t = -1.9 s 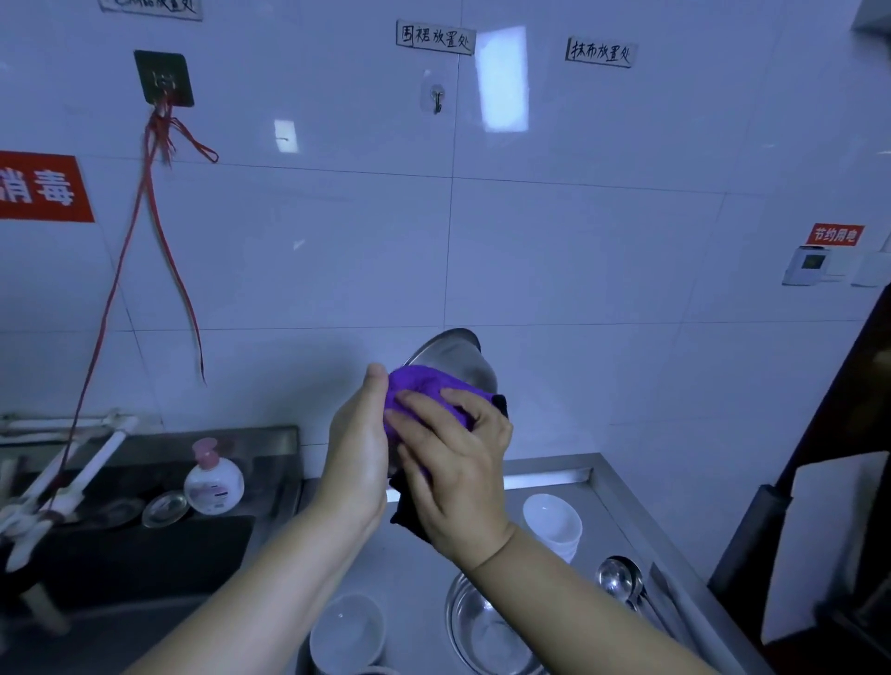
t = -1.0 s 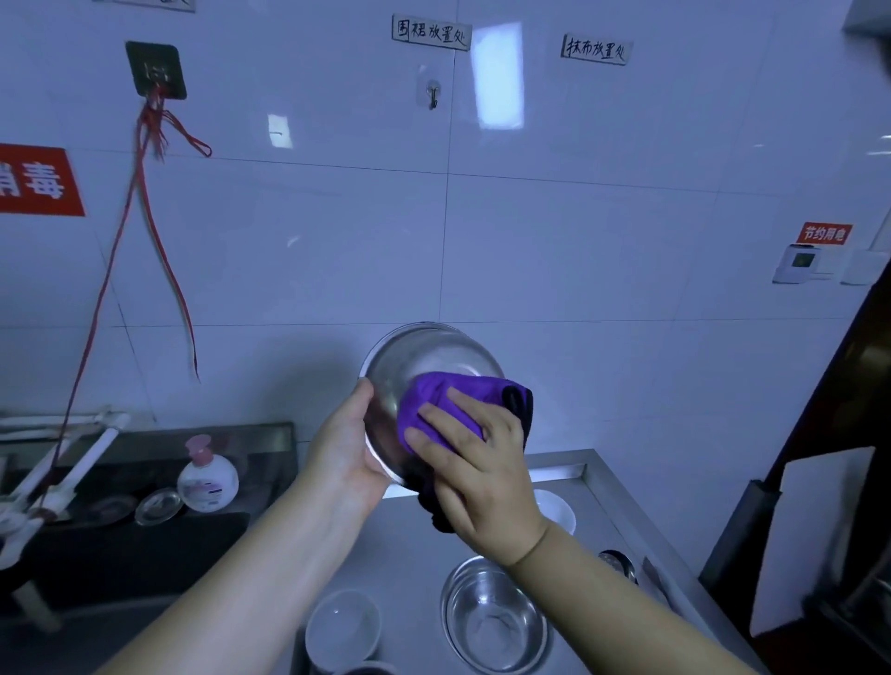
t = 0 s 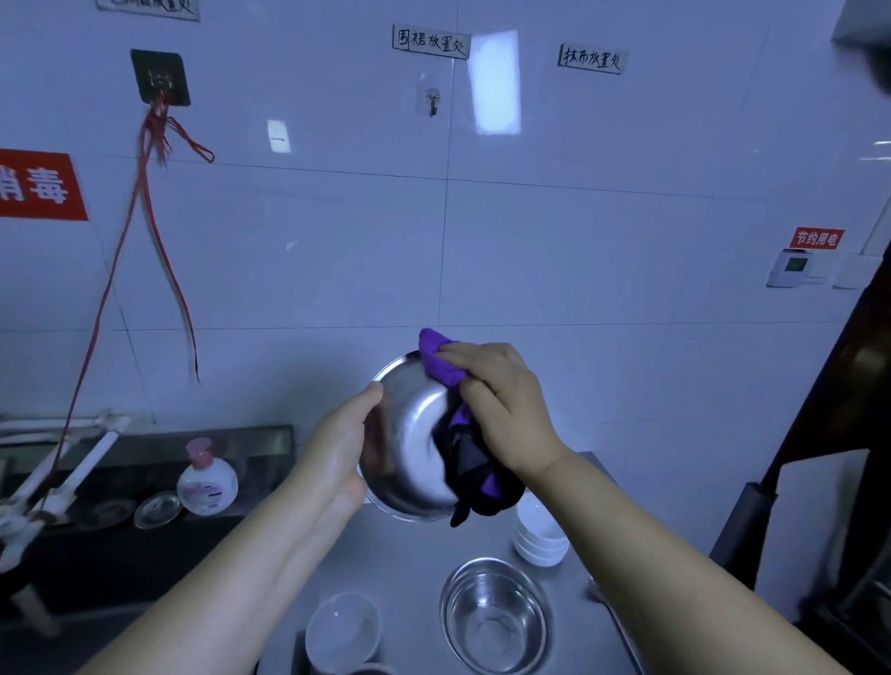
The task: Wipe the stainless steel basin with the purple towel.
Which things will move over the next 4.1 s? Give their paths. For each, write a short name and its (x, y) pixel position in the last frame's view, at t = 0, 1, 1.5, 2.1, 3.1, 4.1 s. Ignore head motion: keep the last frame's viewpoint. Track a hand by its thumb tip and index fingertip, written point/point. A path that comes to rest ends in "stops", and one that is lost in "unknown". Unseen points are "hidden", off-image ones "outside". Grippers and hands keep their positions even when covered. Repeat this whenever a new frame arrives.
purple and black towel: (464, 431) (463, 443) (473, 522) (660, 599) (695, 627) (530, 614)
stainless steel basin: (418, 437) (416, 423) (401, 468) (493, 505) (614, 576) (588, 620)
left hand: (384, 387)/(403, 397) (374, 411)/(418, 415) (369, 438)/(399, 442) (484, 486)/(480, 486) outside outside
right hand: (470, 379)/(435, 354) (437, 475)/(432, 430) (455, 556)/(430, 537) (676, 577)/(656, 545) (695, 608)/(682, 580) (530, 591)/(517, 565)

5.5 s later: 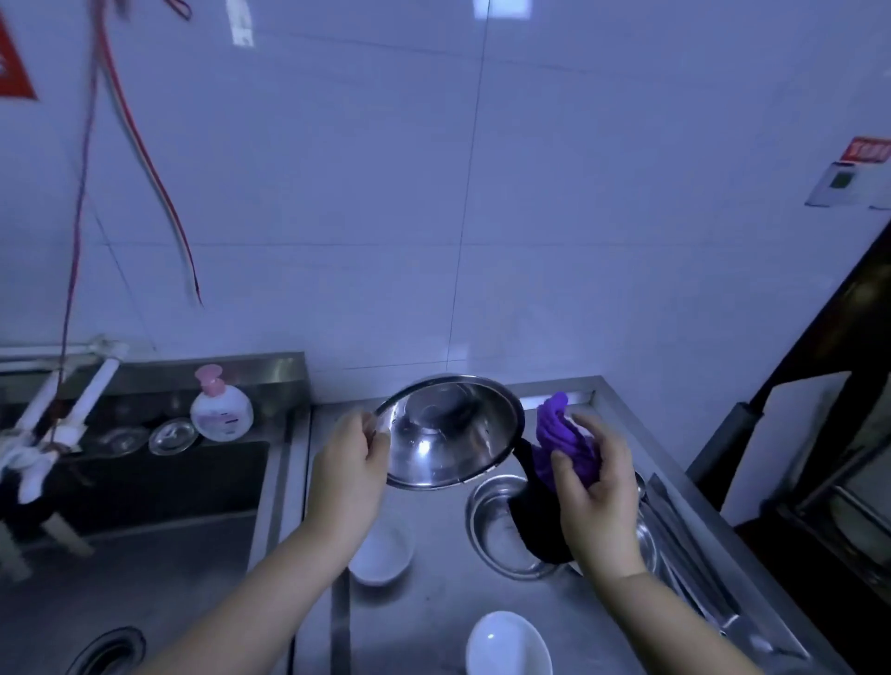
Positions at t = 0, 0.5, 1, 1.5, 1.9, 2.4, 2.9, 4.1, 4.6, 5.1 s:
purple and black towel: (553, 470) (521, 360) (505, 392) (505, 404) (512, 417) (459, 448) (484, 425) (458, 452) (469, 416) (472, 447)
stainless steel basin: (445, 431) (476, 343) (492, 348) (479, 361) (460, 391) (447, 392) (459, 434) (434, 415) (430, 370) (442, 442)
left hand: (376, 429)/(373, 447) (434, 375)/(444, 356) (443, 368)/(470, 371) (439, 391)/(459, 388) (411, 420)/(432, 409) (393, 451)/(423, 396) (399, 446)/(453, 369) (364, 465)/(415, 426) (405, 436)/(403, 383) (385, 445)/(440, 409)
right hand: (559, 454)/(566, 420) (493, 394)/(489, 381) (496, 449)/(475, 414) (489, 457)/(471, 427) (508, 437)/(497, 436) (440, 479)/(429, 458) (480, 460)/(456, 451) (448, 483)/(434, 478) (466, 441)/(427, 437) (477, 474)/(462, 474)

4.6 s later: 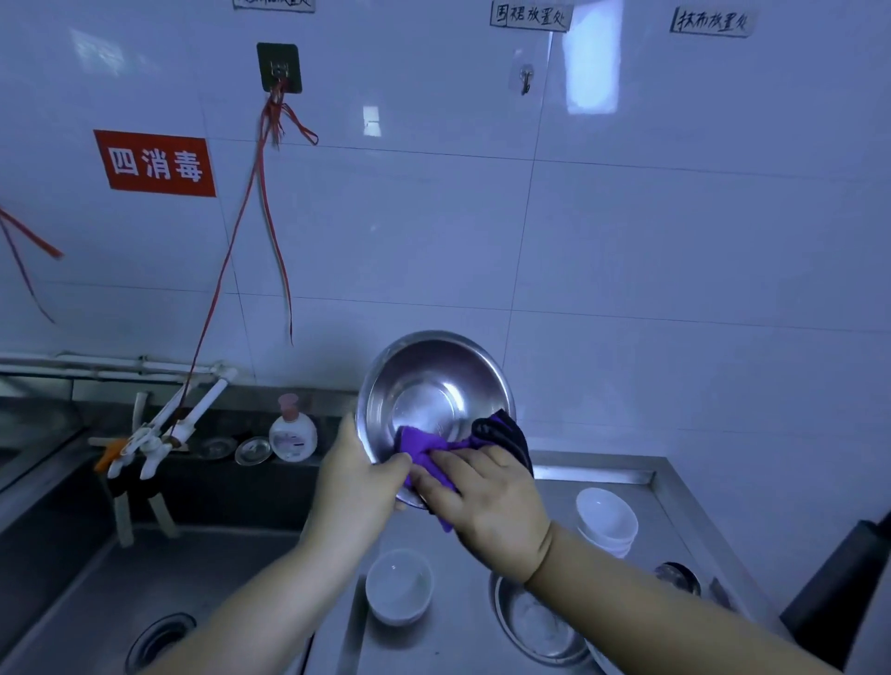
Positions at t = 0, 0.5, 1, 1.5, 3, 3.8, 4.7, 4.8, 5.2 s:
purple and black towel: (452, 454) (460, 486) (456, 475) (470, 484) (482, 446) (513, 456) (512, 422) (507, 423) (495, 417)
stainless steel basin: (434, 413) (434, 476) (447, 433) (424, 495) (489, 403) (460, 423) (456, 428) (459, 437) (459, 441)
left hand: (398, 462)/(400, 417) (377, 464)/(425, 442) (386, 462)/(414, 406) (370, 460)/(403, 454) (399, 387)/(489, 427) (396, 393)/(437, 400) (393, 379)/(429, 404) (405, 385)/(432, 418) (432, 381)/(422, 446)
right hand: (443, 473)/(418, 467) (463, 513)/(445, 507) (439, 501)/(421, 488) (468, 514)/(456, 510) (430, 507)/(424, 471) (519, 414)/(526, 375) (534, 432)/(495, 392) (527, 420)/(490, 384) (521, 418)/(483, 382)

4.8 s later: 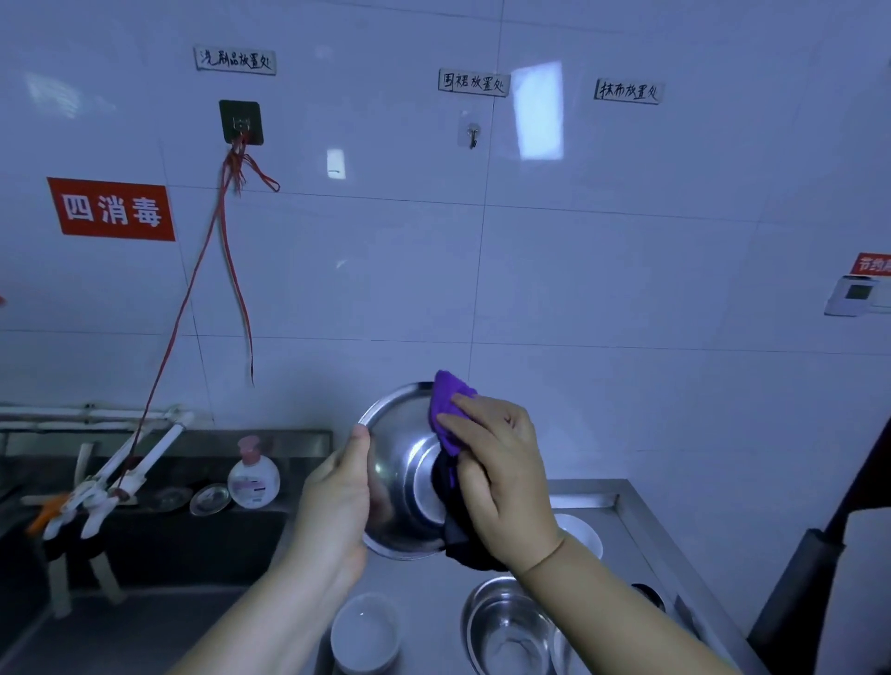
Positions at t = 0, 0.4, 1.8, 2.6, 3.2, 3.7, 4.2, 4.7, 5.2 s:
purple and black towel: (457, 452) (445, 447) (467, 485) (471, 522) (423, 521) (634, 660) outside (746, 660) (730, 655)
stainless steel basin: (415, 469) (413, 472) (429, 450) (397, 494) (370, 551) (550, 538) (636, 602) (637, 617) (628, 620)
left hand: (361, 421)/(389, 451) (386, 416)/(376, 479) (365, 430)/(418, 450) (345, 421)/(367, 454) (353, 457)/(402, 503) (520, 528)/(514, 536) (617, 640)/(623, 637) outside outside
right hand: (474, 448)/(440, 416) (468, 447)/(433, 414) (443, 531)/(417, 512) (492, 465)/(457, 439) (438, 512)/(410, 487) (646, 593)/(615, 565) (777, 634)/(752, 600) (739, 612)/(720, 585) (719, 607)/(695, 580)

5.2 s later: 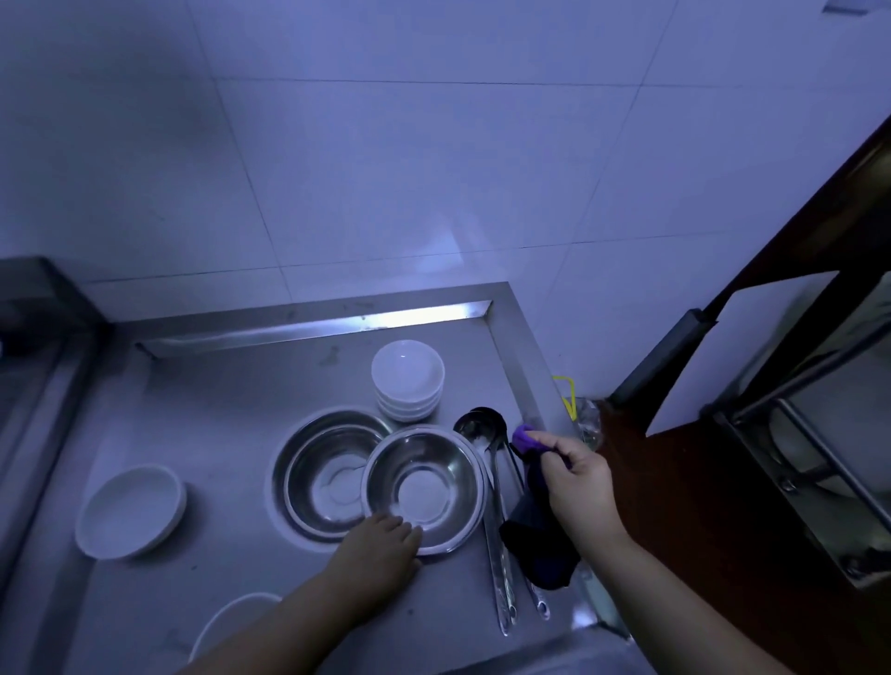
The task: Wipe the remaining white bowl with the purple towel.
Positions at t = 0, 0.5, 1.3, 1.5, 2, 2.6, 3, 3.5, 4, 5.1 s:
purple and black towel: (537, 515) (428, 517) (222, 620) (114, 649) outside outside outside outside outside outside
stainless steel basin: (423, 491) (344, 539) stops
white ceramic bowl: (234, 623) (234, 623) (111, 588) outside outside outside outside outside outside outside
left hand: (404, 610)/(405, 566) (226, 600)/(231, 571) (43, 621)/(28, 619) outside outside outside outside outside outside outside
right hand: (544, 457)/(520, 433) (434, 453)/(399, 440) (248, 524)/(178, 526) (157, 541)/(60, 541) outside outside outside outside outside outside

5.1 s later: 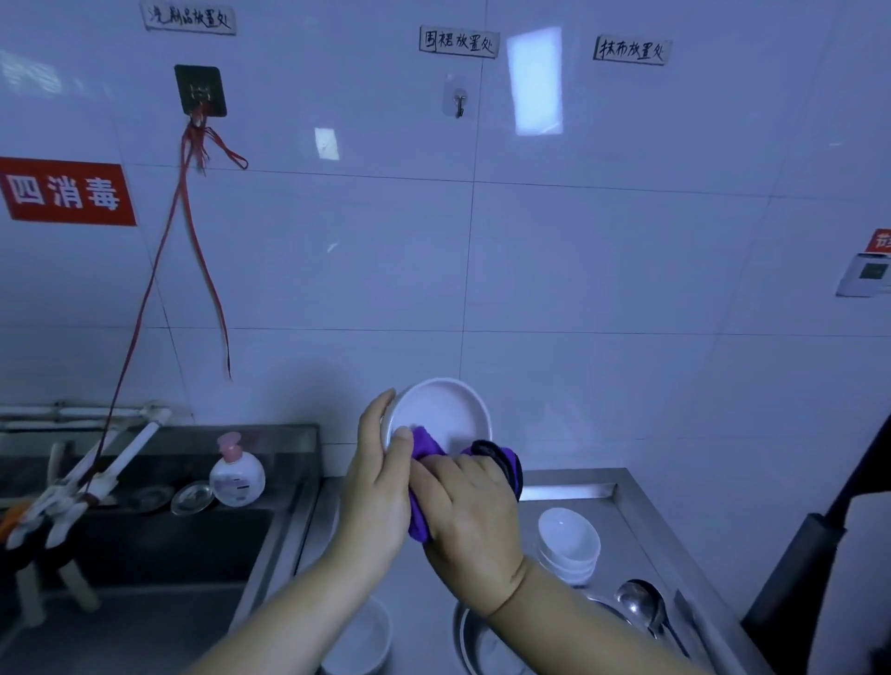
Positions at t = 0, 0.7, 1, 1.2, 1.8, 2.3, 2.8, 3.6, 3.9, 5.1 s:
purple and black towel: (452, 466) (466, 452) (466, 477) (468, 480) (465, 486) (455, 509) (520, 529) (459, 419) (495, 454) (482, 446)
white ceramic bowl: (439, 429) (444, 422) (443, 450) (439, 488) (444, 457) (422, 514) (445, 494) (440, 474) (457, 449) (433, 418)
left hand: (406, 428)/(410, 393) (424, 457)/(420, 405) (413, 454)/(426, 410) (416, 471)/(450, 437) (413, 469)/(433, 417) (428, 467)/(453, 467) (417, 493)/(413, 490) (445, 461)/(466, 446) (442, 456)/(465, 438) (404, 407)/(417, 394)
right hand: (433, 478)/(408, 467) (446, 462)/(431, 456) (447, 490)/(425, 482) (458, 510)/(442, 506) (452, 498)/(431, 489) (459, 522)/(442, 529) (491, 529)/(471, 468) (468, 450)/(444, 410) (494, 402)/(467, 379) (497, 460)/(464, 430)

